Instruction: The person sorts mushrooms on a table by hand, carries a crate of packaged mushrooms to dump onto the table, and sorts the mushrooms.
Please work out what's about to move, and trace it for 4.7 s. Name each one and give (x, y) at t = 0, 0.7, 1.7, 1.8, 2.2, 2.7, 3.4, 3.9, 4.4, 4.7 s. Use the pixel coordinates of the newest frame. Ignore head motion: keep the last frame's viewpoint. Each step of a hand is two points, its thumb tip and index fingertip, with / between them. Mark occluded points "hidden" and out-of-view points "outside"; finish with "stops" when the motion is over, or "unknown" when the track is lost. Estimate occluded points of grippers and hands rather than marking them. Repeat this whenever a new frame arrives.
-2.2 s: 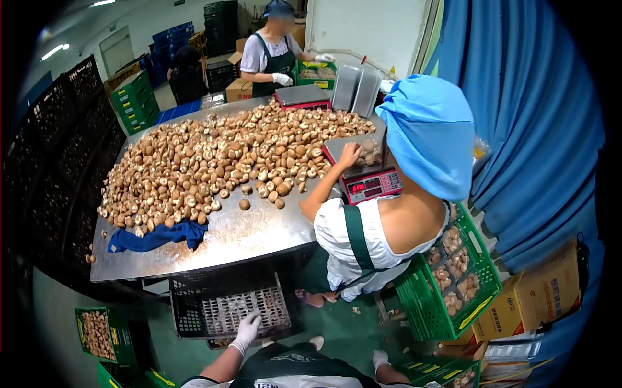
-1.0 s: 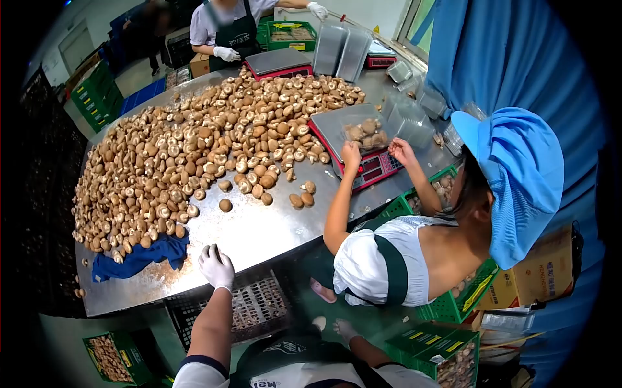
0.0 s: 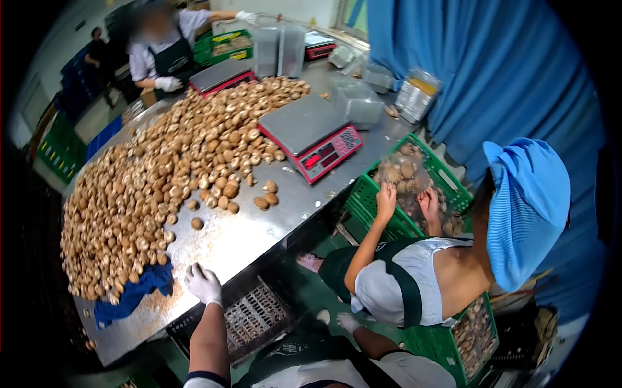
clear box filled with mushrooms: (401, 175) (401, 175) (401, 175) (401, 175) (421, 153) (357, 89) (301, 114) stops
clear plastic clamshell box: hidden hidden hidden hidden hidden hidden hidden hidden (146, 209) (144, 306)
left hand: (205, 271)/(197, 265) (205, 271)/(198, 265) (205, 268)/(195, 265) (205, 269)/(195, 264) (206, 270)/(197, 265) (204, 271)/(199, 264) (218, 300)/(207, 306) (236, 321)/(226, 327) (179, 241)/(172, 248) (154, 325)/(148, 333)
right hand: (335, 314)/(334, 315) (303, 216)/(298, 209) (424, 190)/(434, 186) (427, 200)/(437, 203) (422, 200)/(427, 205) (402, 120)/(392, 117) (358, 104)/(359, 106) (351, 80)/(347, 77) (197, 222)/(194, 228) (187, 260)/(172, 267)

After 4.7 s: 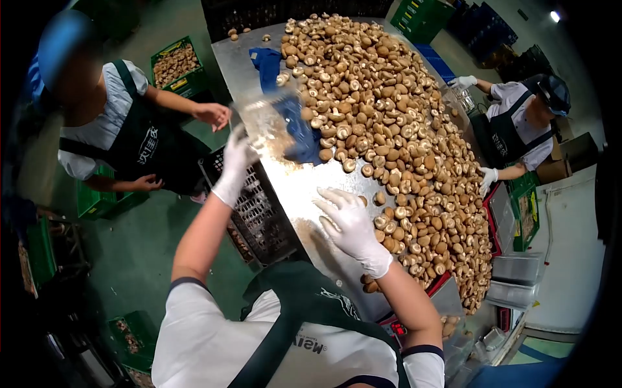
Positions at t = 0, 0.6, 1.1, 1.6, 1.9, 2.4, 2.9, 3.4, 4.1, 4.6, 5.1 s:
clear box filled with mushrooms: (450, 327) (454, 319) (435, 324) (417, 369) outside hidden hidden hidden hidden hidden hidden
clear plastic clamshell box: (274, 124) (258, 71) hidden hidden hidden hidden hidden (246, 59) stops
clear plastic clamshell box: hidden hidden hidden hidden hidden hidden (444, 357) (438, 361) (433, 328) stops
brown mushroom: hidden hidden hidden hidden hidden hidden (387, 224) (387, 224) (381, 218) (294, 199) hidden
cluster of three brown mushrooms: (374, 282) (374, 282) (374, 282) (374, 282) (374, 282) (374, 282) (374, 282) (374, 282) (374, 282) (374, 282) (419, 240)
left hand: (251, 140)/(242, 125) (243, 86)/(244, 90) (393, 171)/(390, 165) (408, 369)/(420, 365) (399, 372)/(410, 373) (385, 298)/(390, 290) (341, 281)/(343, 273) (345, 274)/(347, 266) (385, 225)/(381, 209) (300, 204)/(293, 191) (348, 235)/(352, 196)
right hand: (325, 219)/(318, 200) (453, 330)/(459, 324) (442, 350)/(444, 350) outside outside outside (439, 372)/(439, 372) (439, 376)/(436, 375) (425, 355)/(428, 352) (360, 288)/(357, 279) (420, 250)/(424, 244)

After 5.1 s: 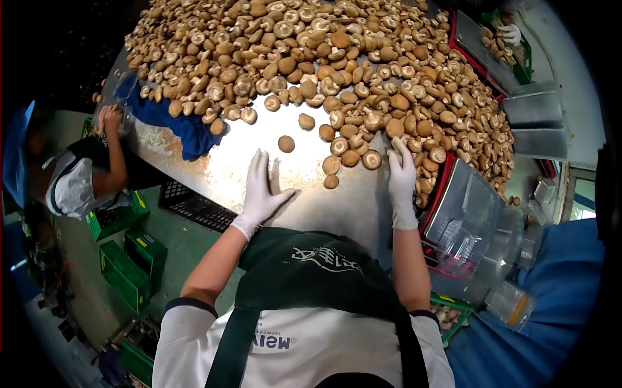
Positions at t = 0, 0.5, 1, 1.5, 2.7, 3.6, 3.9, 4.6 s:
left hand: (292, 191)/(264, 152) (370, 155)/(360, 106) (406, 131)/(403, 92) (390, 138)/(395, 104) (224, 339)/(220, 332) (245, 339)/(249, 334) (240, 364)/(244, 359) (261, 368)/(265, 364)
right hand: (392, 153)/(394, 141) (391, 175)/(404, 175) (428, 115)/(431, 118) (447, 138)/(442, 129) (201, 300)/(200, 293) (175, 344)/(176, 342) (193, 372)/(193, 370) (220, 358)/(220, 355)

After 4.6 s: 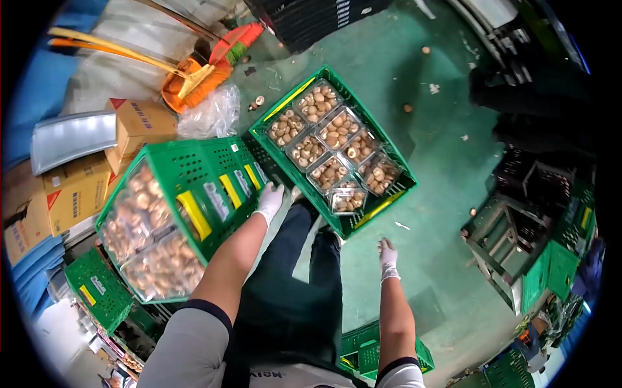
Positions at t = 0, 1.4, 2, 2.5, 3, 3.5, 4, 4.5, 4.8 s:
green crate of packaged mushrooms: (332, 151) outside outside outside outside outside outside stops
left hand: (283, 183)/(274, 182) outside outside outside outside outside outside stops
right hand: (381, 239)/(381, 236) outside outside (99, 384)/(101, 385) (105, 387)/(105, 386) (100, 381)/(100, 381) (101, 379)/(101, 379) stops

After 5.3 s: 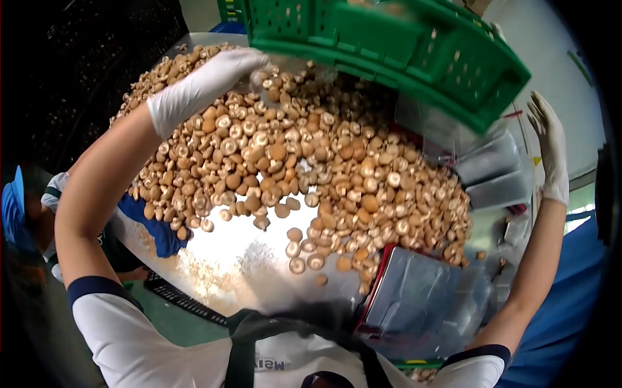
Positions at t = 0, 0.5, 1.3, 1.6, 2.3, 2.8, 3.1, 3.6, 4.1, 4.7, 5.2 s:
large mushroom with pale underside: hidden hidden (334, 190) (335, 214) (295, 272) (176, 307) (179, 291) hidden hidden hidden hidden
left hand: (267, 57)/(268, 73) (304, 244)/(304, 225) (333, 199)/(339, 183) (328, 223)/(330, 201) (299, 286)/(298, 260) (182, 305)/(176, 302) (171, 289)/(156, 284) (223, 184)/(203, 160) (270, 251)/(272, 234) (245, 179)/(237, 159) (244, 237)/(243, 218)
right hand: (543, 102)/(533, 92) (474, 307)/(482, 301) (465, 317)/(464, 319) (430, 288)/(441, 275) (302, 276)/(303, 258) (300, 269)/(299, 256) (314, 264)/(316, 250) (229, 198)/(228, 175) (295, 203)/(305, 193) (262, 179)/(272, 161) (278, 206)/(276, 195)

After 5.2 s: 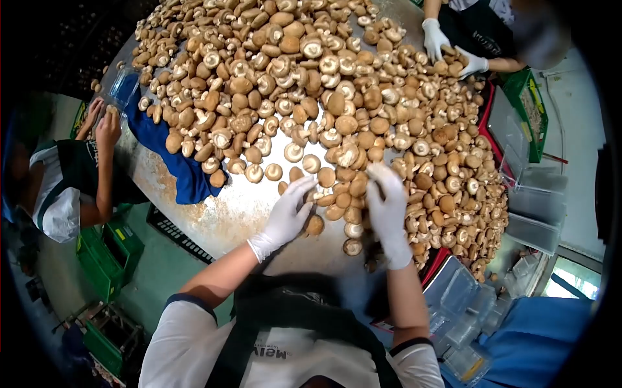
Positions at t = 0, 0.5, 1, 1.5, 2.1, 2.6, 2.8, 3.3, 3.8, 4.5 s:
thick-stemmed brown mushroom: hidden (302, 193) (326, 193) (308, 224) (205, 271) hidden hidden hidden hidden hidden
pale round mushroom: hidden (360, 133) (439, 197) hidden hidden hidden hidden hidden hidden hidden
round mushroom with white underside: hidden hidden (364, 170) (364, 170) (364, 170) (364, 170) (369, 168) (322, 201) (350, 269) (326, 254)
left hand: (308, 205)/(314, 181) (289, 183)/(298, 163) (327, 203)/(332, 180) (319, 209)/(324, 188) (205, 279)/(203, 263) (352, 210)/(359, 189) (373, 183)/(374, 161) (329, 215)/(327, 187) (355, 286)/(372, 263) (326, 269)/(332, 243)
right hand: (370, 183)/(371, 168) (355, 132)/(362, 121) (448, 195)/(446, 178) (370, 202)/(383, 181) (377, 232)/(386, 211) (385, 255)/(386, 249) (403, 212)/(407, 200) (413, 212)/(422, 200) (361, 266)/(345, 266) (397, 254)/(402, 245)

